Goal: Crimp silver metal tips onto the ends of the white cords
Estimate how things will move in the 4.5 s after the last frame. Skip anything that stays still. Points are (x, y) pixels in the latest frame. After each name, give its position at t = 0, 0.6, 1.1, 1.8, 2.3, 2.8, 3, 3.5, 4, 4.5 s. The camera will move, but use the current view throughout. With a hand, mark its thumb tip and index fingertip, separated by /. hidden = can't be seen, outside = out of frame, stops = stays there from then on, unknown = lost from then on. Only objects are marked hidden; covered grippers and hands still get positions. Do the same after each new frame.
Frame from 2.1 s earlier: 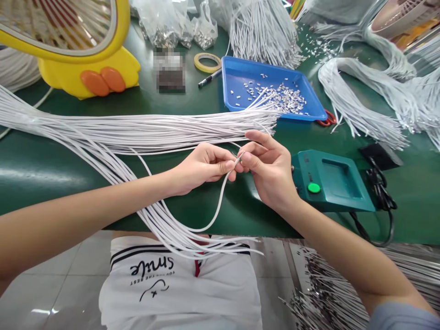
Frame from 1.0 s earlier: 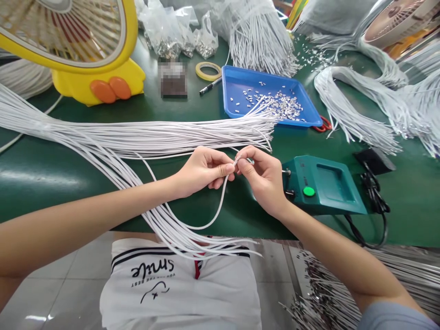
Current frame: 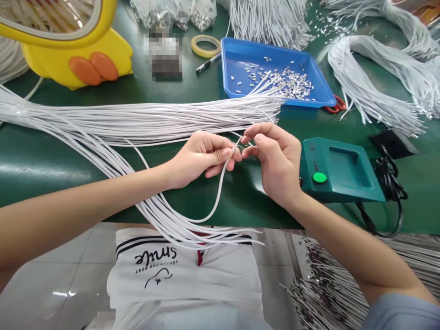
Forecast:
white cord: (218, 197) (217, 199) (213, 201) (214, 197) (214, 199) (206, 189) (215, 196) (215, 199) (221, 200) (205, 192)
left hand: (245, 152)/(240, 161) (245, 150)/(240, 162) (245, 158)/(239, 171) (247, 166)/(232, 161) (254, 165)/(230, 162) (226, 143)/(227, 151) (234, 142)/(228, 147) (235, 146)/(230, 154) (245, 151)/(235, 159) (223, 143)/(225, 150)
right hand: (252, 130)/(245, 139) (248, 134)/(243, 144) (238, 145)/(238, 155) (253, 134)/(237, 153) (239, 146)/(237, 154) (234, 151)/(239, 162) (246, 135)/(240, 134) (241, 139)/(230, 134) (239, 144)/(234, 150) (236, 152)/(242, 161)

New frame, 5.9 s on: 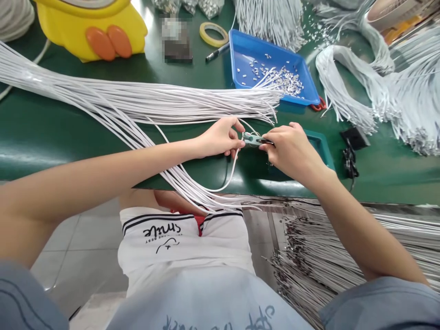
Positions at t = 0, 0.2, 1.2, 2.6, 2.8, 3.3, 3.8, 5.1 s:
white cord: (229, 181) (227, 181) (228, 178) (230, 176) (230, 176) (238, 182) (227, 198) (238, 188)
pale green clip: (253, 140) (252, 139) hidden hidden hidden (276, 135) stops
left hand: (244, 145)/(242, 134) (244, 144)/(242, 134) (250, 136)/(249, 137) (264, 139)/(248, 137) (264, 134)/(249, 136) (280, 151)/(274, 154) (287, 231)/(282, 231) (196, 114)/(198, 111)
right hand: (264, 145)/(262, 150) (262, 143)/(258, 144) (270, 118)/(260, 111) (254, 127)/(259, 115) (262, 122)/(264, 113) (310, 111)/(305, 102) (305, 117)/(294, 109) (289, 123)/(275, 123)

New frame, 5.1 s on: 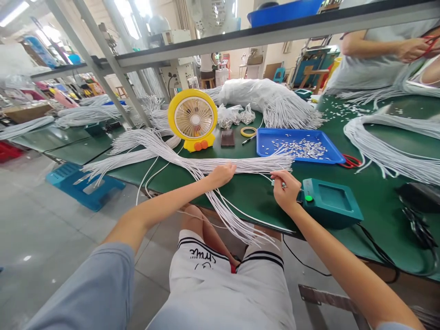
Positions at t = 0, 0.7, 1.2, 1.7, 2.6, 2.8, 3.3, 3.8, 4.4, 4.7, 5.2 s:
white cord: (223, 167) (250, 210) (240, 195) (243, 197) (240, 197) (241, 198) (243, 199) stops
left hand: (228, 171)/(230, 169) (262, 213)/(258, 213) (259, 174)/(258, 177) (260, 180)/(259, 182) (257, 176)/(256, 180) (257, 177)/(256, 179) (258, 184)/(256, 183) (260, 186)/(255, 183) stops
right hand: (274, 174)/(265, 174) (267, 180)/(260, 182) (263, 169)/(261, 168) (258, 172)/(258, 175) (266, 170)/(269, 172) (260, 175)/(263, 172) (259, 176)/(260, 170) (261, 174)/(262, 171) stops

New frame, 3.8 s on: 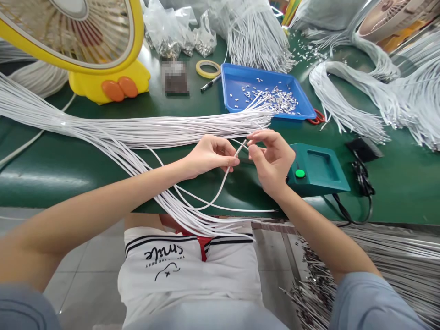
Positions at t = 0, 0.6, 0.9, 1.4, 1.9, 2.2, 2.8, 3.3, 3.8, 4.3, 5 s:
left hand: (248, 168)/(237, 161) (243, 168)/(234, 164) (243, 165)/(235, 162) (244, 168)/(233, 161) (246, 168)/(232, 160) (248, 169)/(234, 162) (248, 156)/(238, 160) (249, 157)/(238, 154) (242, 156)/(238, 158) (241, 158)/(240, 161) (248, 168)/(241, 166)
right hand: (248, 146)/(250, 140) (243, 147)/(250, 135) (244, 149)/(250, 140) (243, 148)/(251, 137) (246, 151)/(250, 142) (240, 149)/(249, 141) (236, 152)/(244, 144) (244, 147)/(250, 141) (248, 151)/(246, 137) (245, 150)/(245, 138) (240, 152)/(250, 139)

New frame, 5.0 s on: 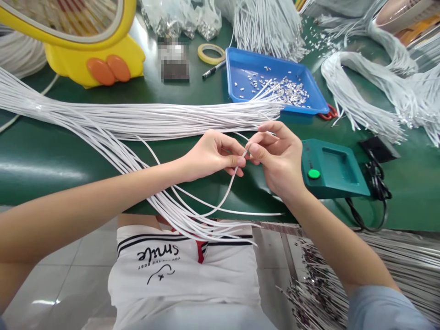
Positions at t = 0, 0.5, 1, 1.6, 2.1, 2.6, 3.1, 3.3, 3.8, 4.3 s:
white cord: (225, 195) (227, 192) (226, 190) (226, 190) (225, 193) (209, 187) (223, 190) (223, 190) (226, 196) (213, 192)
left hand: (256, 165)/(246, 162) (260, 156)/(248, 159) (260, 160)/(244, 157) (259, 162)/(244, 156) (260, 163)/(244, 158) (240, 148)/(236, 155) (248, 144)/(240, 151) (249, 145)/(239, 152) (254, 155)/(243, 158) (236, 149)/(238, 154)
right hand: (247, 146)/(259, 131) (259, 142)/(263, 134) (257, 145)/(261, 134) (252, 144)/(259, 137) (245, 147)/(254, 134) (243, 154)/(259, 146) (258, 138)/(258, 123) (249, 141)/(241, 130) (251, 142)/(241, 145) (241, 154)/(244, 159)

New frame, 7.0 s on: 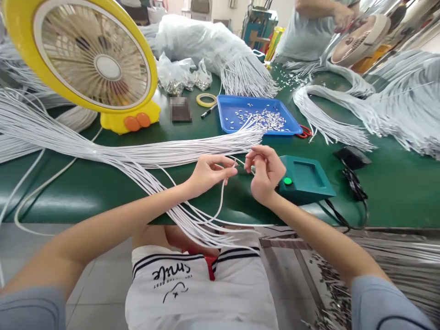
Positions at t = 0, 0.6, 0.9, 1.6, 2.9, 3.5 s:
white cord: (221, 204) (216, 210) (231, 216) (229, 223) hidden hidden
white cord: hidden hidden hidden hidden (290, 254) (211, 181)
left hand: (241, 171)/(236, 168) (258, 177)/(253, 181) (279, 212)/(275, 214) (294, 295)/(289, 275) (271, 257)/(266, 262) (221, 143)/(223, 142)
right hand: (260, 155)/(251, 151) (248, 161)/(240, 159) (239, 167)/(229, 168) (237, 173)/(229, 178) (218, 191)/(212, 192) (219, 226)/(211, 235)

